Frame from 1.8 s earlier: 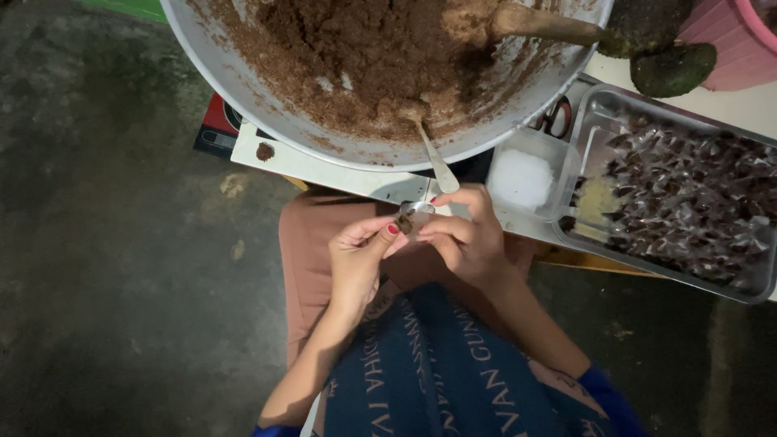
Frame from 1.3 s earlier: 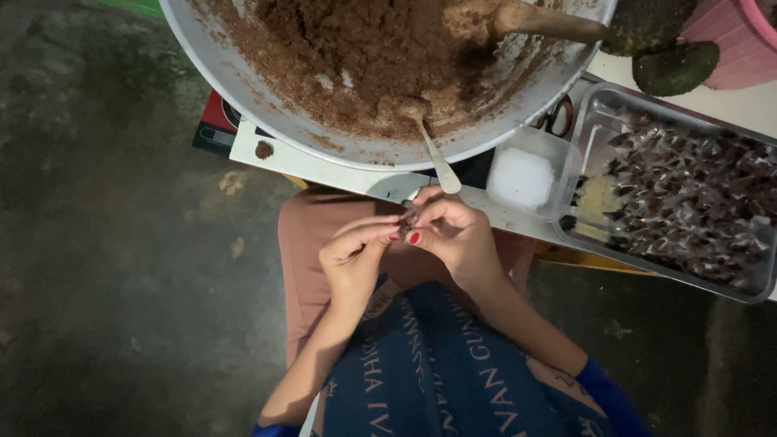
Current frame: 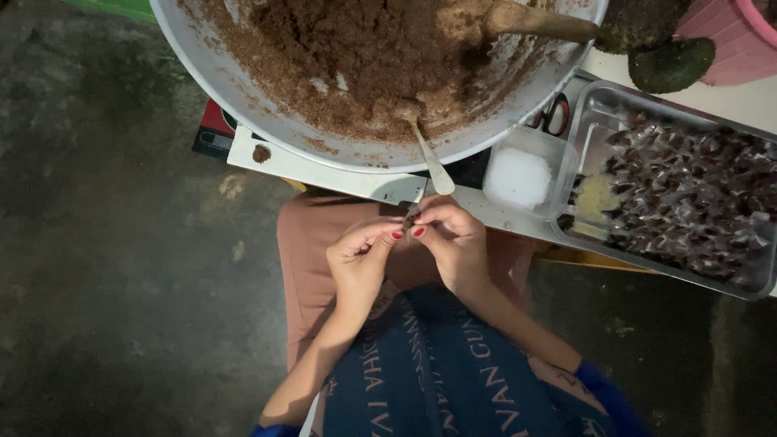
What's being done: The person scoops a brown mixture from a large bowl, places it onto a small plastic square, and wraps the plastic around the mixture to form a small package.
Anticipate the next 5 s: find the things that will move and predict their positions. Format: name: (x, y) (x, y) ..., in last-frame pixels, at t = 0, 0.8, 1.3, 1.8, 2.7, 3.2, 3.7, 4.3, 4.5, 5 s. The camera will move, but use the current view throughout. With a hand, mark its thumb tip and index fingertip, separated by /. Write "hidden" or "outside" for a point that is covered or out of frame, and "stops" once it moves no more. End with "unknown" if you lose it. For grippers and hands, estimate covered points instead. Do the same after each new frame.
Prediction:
small plastic-wrapped packet of brown mixture: (409, 221) (404, 228) (407, 231) (407, 234) (409, 235) (407, 237) (412, 232) stops
right hand: (411, 227)/(417, 221) (409, 231)/(410, 218) (412, 238)/(414, 219) (415, 238)/(415, 226) (413, 245)/(417, 228) (411, 245)/(417, 229) (419, 243)/(419, 224) (430, 248)/(424, 231) (424, 244)/(423, 224) (428, 237)/(421, 218)

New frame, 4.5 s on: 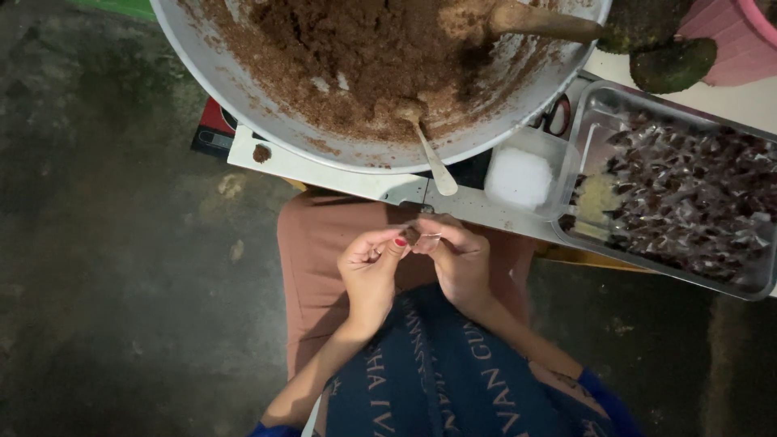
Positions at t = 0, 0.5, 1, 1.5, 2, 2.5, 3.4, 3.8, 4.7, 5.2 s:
right hand: (425, 244)/(424, 224) (429, 236)/(422, 218) (425, 238)/(417, 214) (431, 249)/(440, 232) (425, 237)/(441, 215) (428, 234)/(424, 223) (431, 239)/(429, 233) (424, 239)/(424, 232) (427, 242)/(433, 238) (430, 243)/(439, 213)

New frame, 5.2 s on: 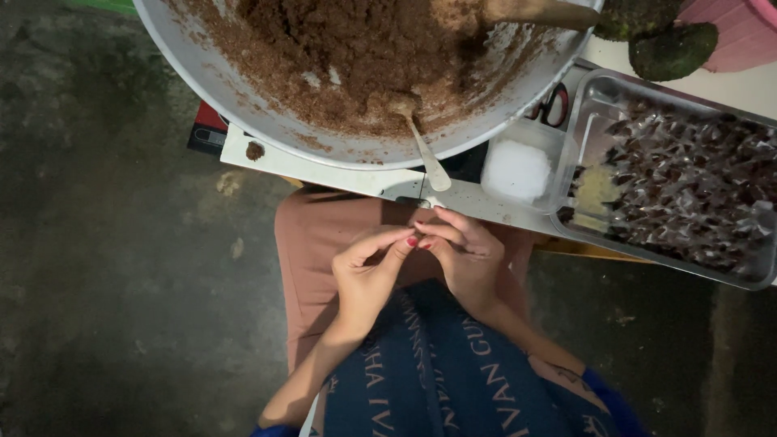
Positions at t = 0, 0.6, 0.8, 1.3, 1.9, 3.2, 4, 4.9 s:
small plastic-wrapped packet of brown mixture: (418, 237) (416, 242) (414, 240) (417, 239) (418, 243) (414, 250) (410, 237) (498, 238)
left hand: (408, 241)/(409, 228) (405, 242)/(409, 234) (405, 239)/(407, 230) (402, 240)/(400, 215) (407, 244)/(384, 208) (404, 245)/(385, 224) (403, 244)/(402, 232) (492, 239)/(491, 221)
right hand: (426, 239)/(435, 208) (424, 245)/(428, 219) (424, 246)/(429, 217) (422, 240)/(424, 228) (424, 245)/(426, 227) (424, 250)/(419, 242) (423, 237)/(417, 231) (497, 247)/(500, 237)

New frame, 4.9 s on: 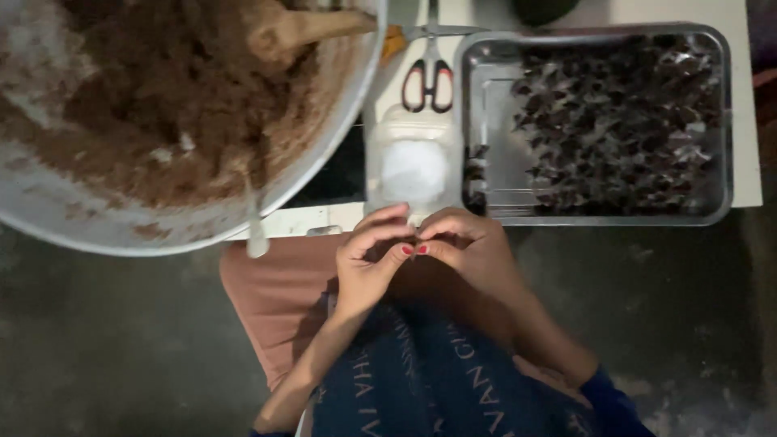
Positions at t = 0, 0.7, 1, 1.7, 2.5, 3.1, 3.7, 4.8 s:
small plastic-wrapped packet of brown mixture: (413, 243) (508, 180) (507, 177) (507, 177) (507, 177) hidden hidden hidden
small clear plastic square: hidden hidden hidden hidden hidden hidden (401, 186) (402, 209)
left hand: (410, 244)/(405, 225) (433, 228)/(434, 219) (446, 229)/(444, 214) (446, 229)/(446, 220) (437, 225)/(441, 218) (386, 219)/(399, 214) (400, 203)/(384, 175) (390, 221)/(387, 215)
right hand: (422, 249)/(423, 238) (519, 183)/(518, 173) (514, 181)/(510, 153) (513, 165)/(513, 141) (525, 162)/(526, 150) (429, 175)/(420, 149) (425, 187)/(417, 168) (419, 185)/(428, 153)

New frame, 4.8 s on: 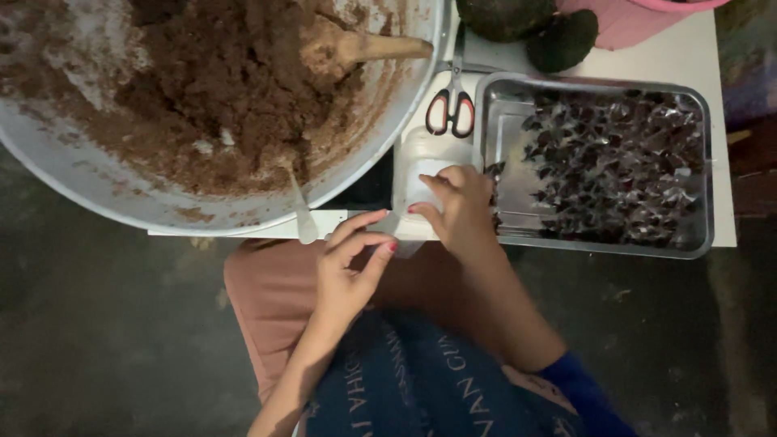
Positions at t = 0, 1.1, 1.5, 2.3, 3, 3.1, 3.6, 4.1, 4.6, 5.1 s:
small clear plastic square: (398, 231) (315, 244) (294, 265) (254, 269) (247, 256) (244, 252) (262, 269) (276, 264) (274, 254) (262, 254)
small metal spoon: (297, 197) (297, 197) (281, 146) (277, 142) (281, 135) (286, 142) (328, 147) (348, 187) (309, 253) (297, 269)
left hand: (387, 242)/(384, 236) (323, 254)/(330, 255) (270, 253)/(277, 246) (227, 264)/(230, 247) (221, 265)/(222, 249) (221, 265)/(222, 246) (246, 263)/(222, 272) (257, 264)/(260, 247) (254, 261)/(248, 227) (245, 264)/(243, 233)
right hand: (414, 209)/(424, 180) (302, 249)/(276, 223) (306, 171)/(283, 150) (305, 164)/(281, 156) (306, 151)/(287, 142) (308, 151)/(293, 143) (362, 119)/(348, 134) (401, 169)/(380, 186) (376, 288)/(365, 279) (344, 325)/(348, 311)

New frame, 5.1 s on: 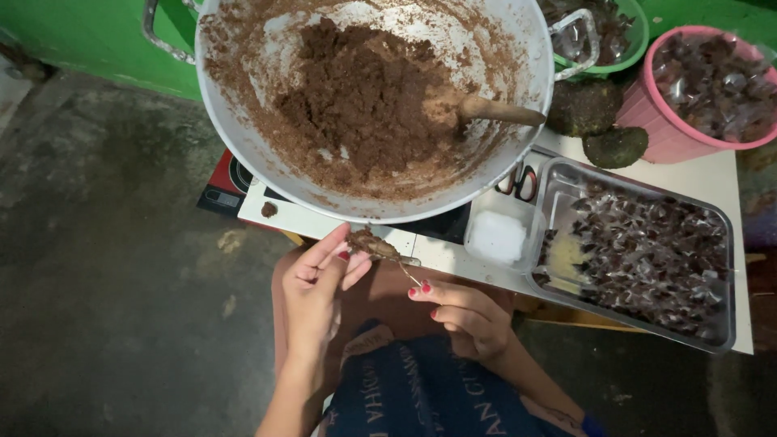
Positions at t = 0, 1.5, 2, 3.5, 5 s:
small clear plastic square: (356, 251) (336, 264) (328, 269) (391, 276) (395, 293)
small metal spoon: (402, 266) (377, 282) (379, 272) (420, 204) (420, 204)
left hand: (340, 256)/(344, 230) (317, 275)/(314, 241) (306, 285)/(303, 253) (369, 278)/(376, 255) (397, 309)/(382, 254)
right hand: (440, 321)/(437, 313) (408, 332)/(405, 326) (421, 316)/(414, 313) (416, 298)/(410, 293) (404, 294)/(407, 283)

